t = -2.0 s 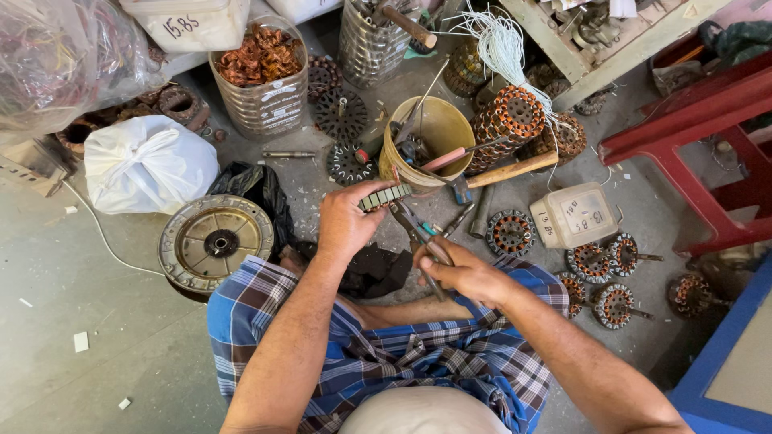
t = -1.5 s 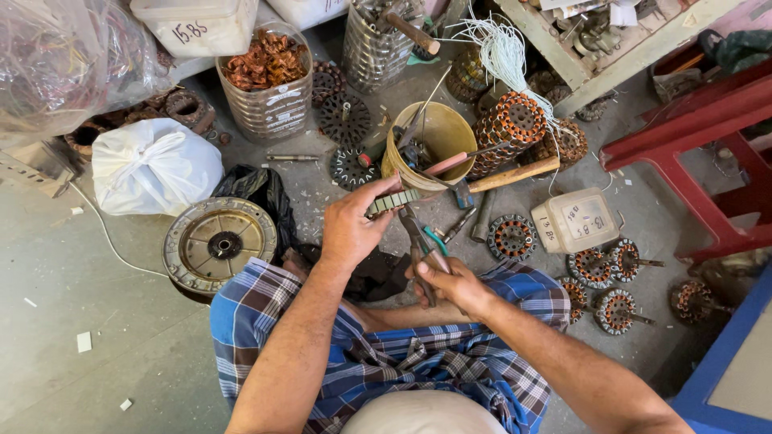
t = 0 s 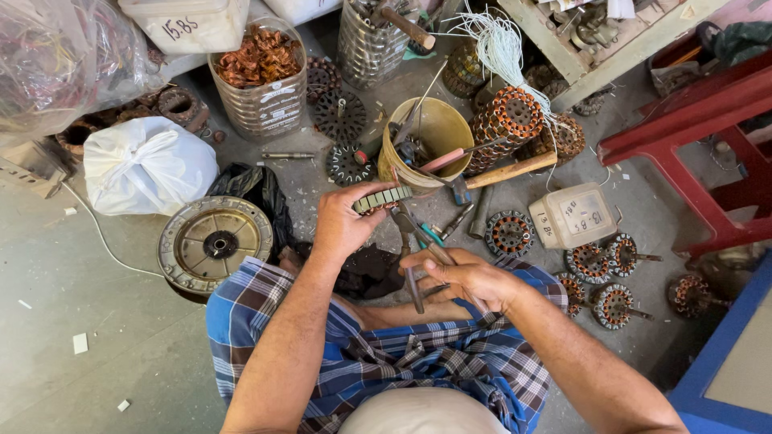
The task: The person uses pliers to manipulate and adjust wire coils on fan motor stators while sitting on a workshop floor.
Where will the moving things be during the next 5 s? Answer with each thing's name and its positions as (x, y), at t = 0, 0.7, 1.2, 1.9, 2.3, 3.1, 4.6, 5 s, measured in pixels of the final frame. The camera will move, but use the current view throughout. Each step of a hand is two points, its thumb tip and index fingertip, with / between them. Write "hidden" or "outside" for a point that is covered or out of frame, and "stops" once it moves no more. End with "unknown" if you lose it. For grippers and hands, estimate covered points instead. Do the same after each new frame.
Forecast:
right hand: (429, 262)/(407, 266) (412, 259)/(409, 279) (409, 257)/(417, 260) (420, 263)/(402, 254) (418, 263)/(410, 259) (400, 279)/(408, 281) (420, 265)/(411, 260) (401, 264)/(413, 273)

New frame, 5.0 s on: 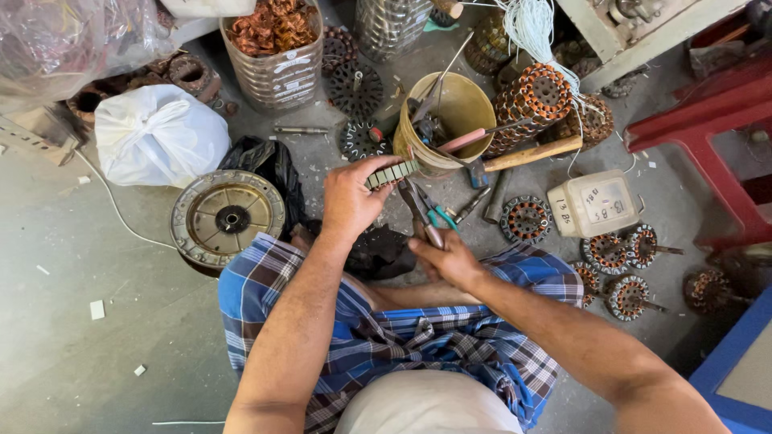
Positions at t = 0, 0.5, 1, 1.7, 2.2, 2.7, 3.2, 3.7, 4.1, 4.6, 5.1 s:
copper-wound fan stator: (392, 175) (369, 159) (345, 157) (359, 165) (358, 158) (359, 164) (363, 167) (364, 170) (372, 174) (384, 180) (374, 178)
large dark metal pincer pliers: (423, 223) (410, 220) (404, 249) stops
thin screwdriver: hidden hidden hidden hidden (458, 141) (436, 193) (434, 197) (437, 199) (435, 201) (419, 225) (445, 204)
left hand: (396, 183)/(398, 157) (373, 173)/(367, 148) (349, 147)/(336, 136) (330, 139)/(341, 141) (344, 134)/(342, 134) (359, 149)/(346, 140) (364, 149)/(353, 138) (366, 151)/(355, 142) (378, 157)/(366, 144) (398, 170)/(383, 157) (383, 162)/(370, 149)
right hand: (407, 243)/(419, 252) (415, 230)/(401, 238) (404, 267)/(411, 252) (428, 123)/(434, 122) (466, 146)/(456, 137) (439, 201)/(437, 188) (438, 206)/(435, 191) (444, 205)/(438, 192) (439, 208)/(434, 196) (423, 230)/(418, 221) (451, 209)/(447, 197)

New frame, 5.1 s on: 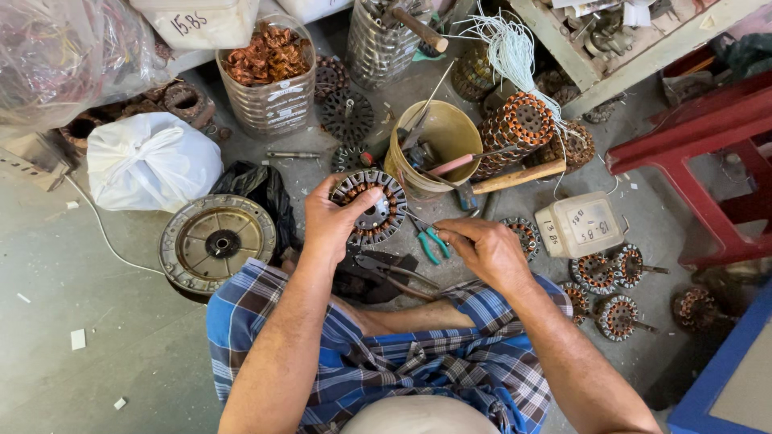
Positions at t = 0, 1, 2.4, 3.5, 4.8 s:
copper-wound fan stator: (368, 207) (385, 219) (375, 213) (393, 230) (394, 235)
thin screwdriver: (438, 231) (429, 232) (444, 236) (439, 240) (455, 238)
left hand: (377, 192)/(364, 179) (396, 207)/(384, 192) (390, 203)/(372, 191) (409, 230)/(396, 210) (411, 230)/(401, 213)
right hand: (444, 237)/(440, 224) (437, 245)/(430, 234) (452, 245)/(450, 234) (448, 246)/(438, 237) (465, 245)/(461, 236)

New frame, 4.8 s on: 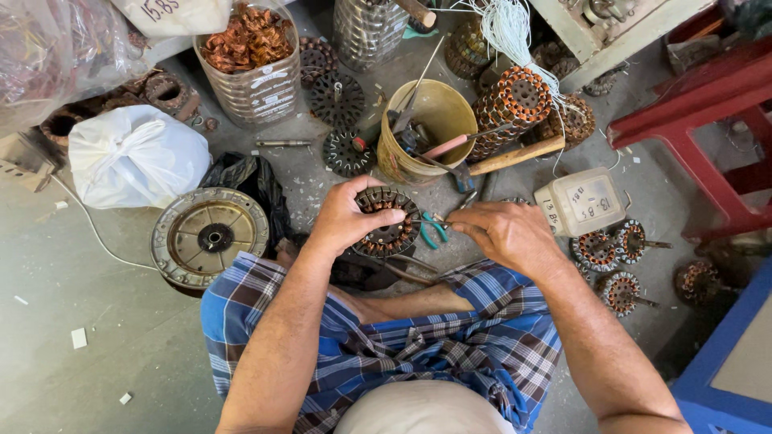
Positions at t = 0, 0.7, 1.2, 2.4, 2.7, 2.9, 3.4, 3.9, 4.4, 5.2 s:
copper-wound fan stator: (385, 222) (390, 227) (384, 218) (387, 236) (384, 235) (393, 226) (392, 239) (393, 240) (397, 248) (392, 233)
thin screwdriver: (448, 223) (434, 230) (448, 220) (441, 234) (434, 234) (384, 304) (456, 227) (448, 233) (433, 244) (452, 208)
left hand: (402, 216)/(392, 198) (407, 227)/(394, 205) (400, 202)/(387, 189) (414, 211)/(396, 214) (413, 206)/(390, 208) (413, 195)/(389, 201) (418, 210)/(403, 212) (422, 214)/(405, 215) (429, 232)/(410, 225) (393, 180)/(384, 186)
right hand: (458, 230)/(454, 220) (448, 234)/(436, 226) (455, 228)/(447, 217) (453, 238)/(445, 230) (441, 248)/(430, 240) (415, 297)/(403, 290) (467, 235)/(460, 222) (465, 241)/(457, 230) (442, 251)/(436, 247) (428, 218)/(427, 225)

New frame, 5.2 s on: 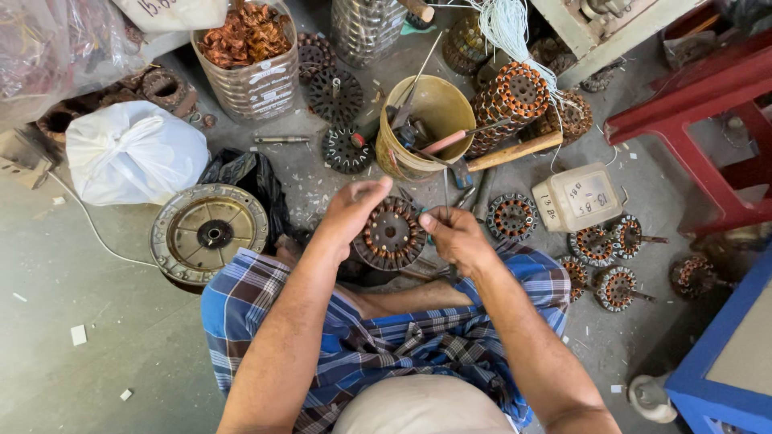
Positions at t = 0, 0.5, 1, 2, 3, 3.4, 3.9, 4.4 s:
copper-wound fan stator: (388, 233) (368, 186) (372, 196) (384, 211) (390, 216) (386, 210) (383, 214) (384, 217)
thin screwdriver: (448, 207) (433, 210) (439, 218) (438, 224) (435, 225) (430, 242) (448, 217) (448, 220)
left hand: (389, 180)/(380, 186) (366, 175)/(354, 160) (377, 182)/(363, 163) (397, 201)/(385, 173) (404, 209)/(394, 184) (395, 204)/(378, 184) (394, 201)/(383, 183) (397, 207)/(386, 183)
right hand: (423, 217)/(423, 224) (439, 220)/(427, 205) (450, 232)/(442, 210) (450, 239)/(439, 223) (449, 239)/(436, 224) (443, 253)/(427, 238) (456, 232)/(449, 218) (457, 233)/(449, 219)

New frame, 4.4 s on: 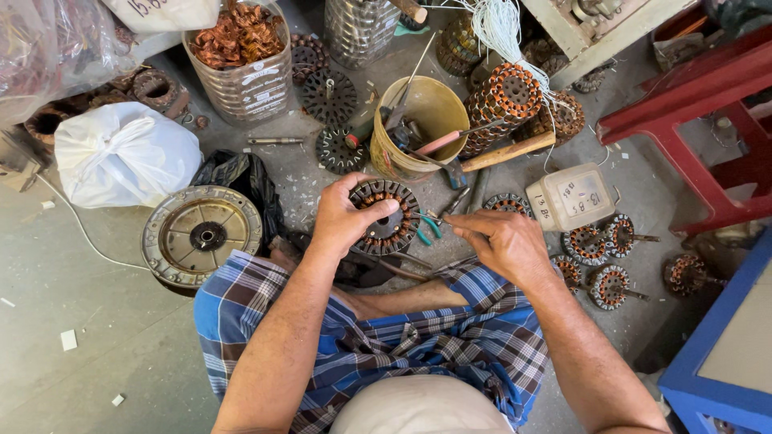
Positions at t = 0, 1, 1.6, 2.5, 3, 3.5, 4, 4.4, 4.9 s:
copper-wound fan stator: (382, 217) (384, 220) (387, 224) (396, 226) (389, 225) (397, 232) (389, 226) (398, 229) (398, 232)
thin screwdriver: (446, 219) (449, 226) (444, 230) (433, 242) (457, 234) (438, 239) (456, 229) stops
left hand: (395, 206)/(384, 182) (397, 210)/(386, 185) (401, 216)/(390, 195) (408, 225)/(393, 197) (404, 219)/(392, 198) (413, 228)/(404, 207) (403, 215)/(388, 196) (408, 207)/(399, 197) (406, 204)/(399, 204)
right hand: (456, 233)/(447, 219) (457, 238)/(450, 224) (461, 241)/(445, 226) (456, 254)/(439, 237) (467, 246)/(459, 232) (450, 245)/(439, 234) (468, 240)/(455, 226) stops

